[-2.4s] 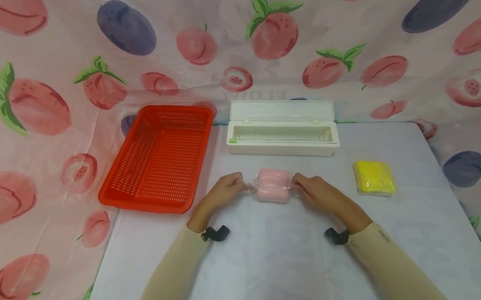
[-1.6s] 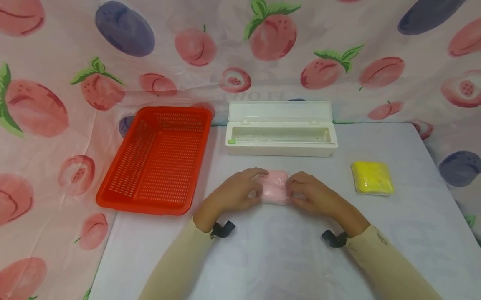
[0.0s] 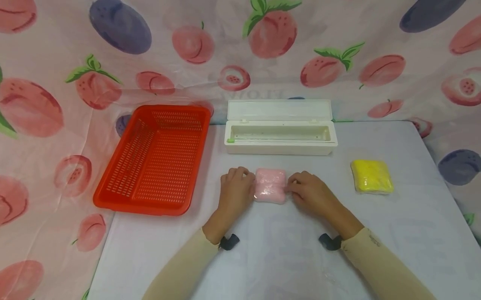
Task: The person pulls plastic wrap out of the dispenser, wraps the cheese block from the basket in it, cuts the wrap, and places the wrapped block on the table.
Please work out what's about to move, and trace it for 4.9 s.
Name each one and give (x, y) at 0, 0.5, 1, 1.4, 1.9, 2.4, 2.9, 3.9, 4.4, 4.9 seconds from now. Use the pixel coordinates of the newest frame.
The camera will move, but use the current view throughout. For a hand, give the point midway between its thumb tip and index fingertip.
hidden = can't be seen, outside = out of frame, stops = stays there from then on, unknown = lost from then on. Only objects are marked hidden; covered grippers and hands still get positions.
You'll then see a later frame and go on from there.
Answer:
left hand: (256, 183) (267, 197) (265, 191) (263, 176) (260, 190) (267, 212) (273, 209) (267, 195) (271, 215) (269, 202)
right hand: (291, 189) (284, 194) (284, 194) (283, 192) (287, 198) (287, 219) (284, 199) (281, 187) (290, 202) unknown

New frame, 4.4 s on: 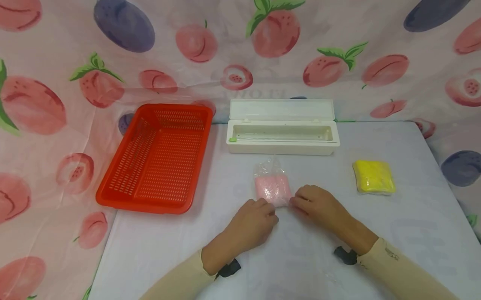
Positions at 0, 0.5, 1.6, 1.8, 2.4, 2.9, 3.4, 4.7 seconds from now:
pink block in plastic wrap: (273, 189) (272, 189) (272, 188) (272, 188) (274, 196) (274, 196) (273, 196) (275, 201)
left hand: (272, 215) (270, 202) (275, 202) (274, 201) (271, 202) (263, 173) (266, 179) (270, 201)

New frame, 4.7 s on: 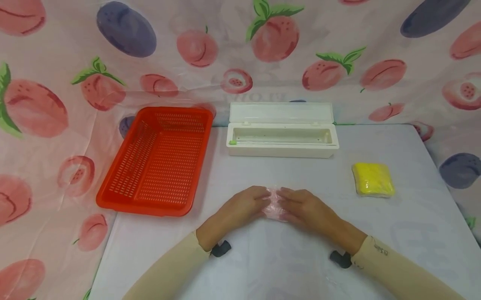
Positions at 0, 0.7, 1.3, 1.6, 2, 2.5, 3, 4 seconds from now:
left hand: (270, 203) (269, 205) (270, 206) (268, 206) (271, 210) (265, 210) (265, 211) (268, 191)
right hand: (280, 208) (274, 202) (278, 208) (278, 209) (276, 208) (280, 211) (277, 212) (287, 187)

